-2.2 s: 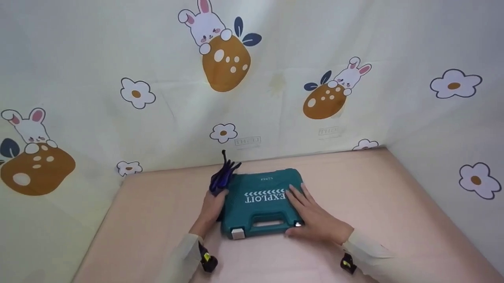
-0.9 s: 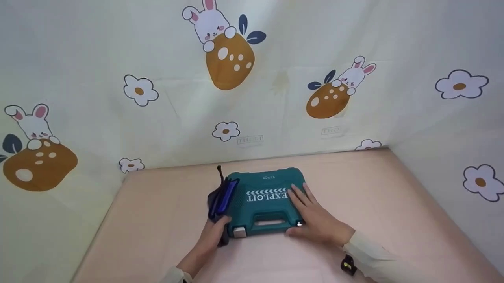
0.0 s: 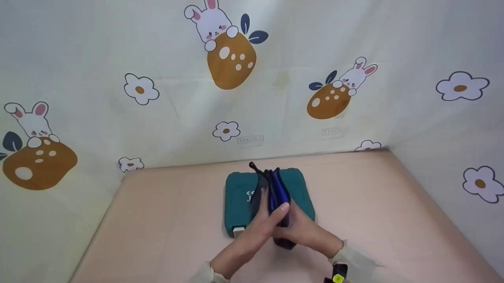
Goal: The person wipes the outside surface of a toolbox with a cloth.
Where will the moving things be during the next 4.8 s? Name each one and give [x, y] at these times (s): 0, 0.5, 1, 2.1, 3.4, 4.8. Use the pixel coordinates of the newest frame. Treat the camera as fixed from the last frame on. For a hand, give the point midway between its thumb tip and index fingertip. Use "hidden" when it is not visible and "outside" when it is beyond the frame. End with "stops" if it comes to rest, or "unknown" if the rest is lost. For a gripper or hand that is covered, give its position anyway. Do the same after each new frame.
dark gray and blue cloth: [275, 201] [309, 203] [330, 205] [356, 188] [352, 191] [288, 157]
left hand: [273, 193] [279, 210] [275, 233] [269, 198] [265, 184] [235, 224]
right hand: [268, 205] [306, 196] [334, 195] [358, 180] [355, 184] [283, 161]

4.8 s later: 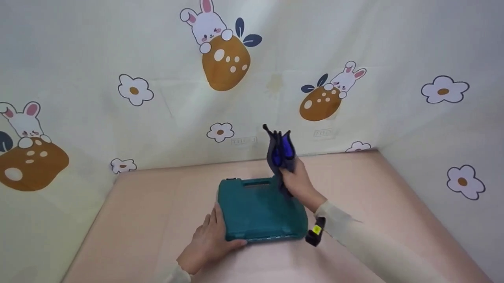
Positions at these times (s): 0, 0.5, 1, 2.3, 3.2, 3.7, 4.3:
dark gray and blue cloth: [281, 157] [238, 189] [238, 189] [251, 186] [274, 180] [281, 179] [287, 186]
right hand: [277, 161] [230, 196] [231, 197] [246, 192] [269, 186] [279, 184] [288, 193]

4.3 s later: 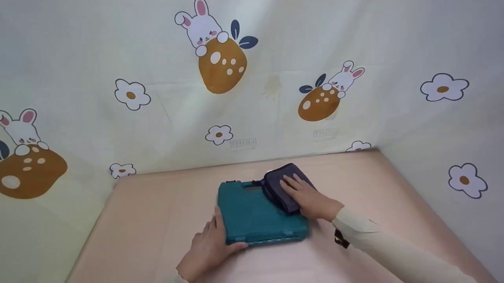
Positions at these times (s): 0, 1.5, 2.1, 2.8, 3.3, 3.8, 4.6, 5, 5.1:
dark gray and blue cloth: [287, 187] [291, 207] [266, 215] [248, 218] [247, 214] [243, 202] [252, 189] [272, 184] [277, 183]
right hand: [288, 195] [282, 218] [256, 229] [236, 234] [231, 228] [226, 214] [241, 197] [260, 191] [265, 190]

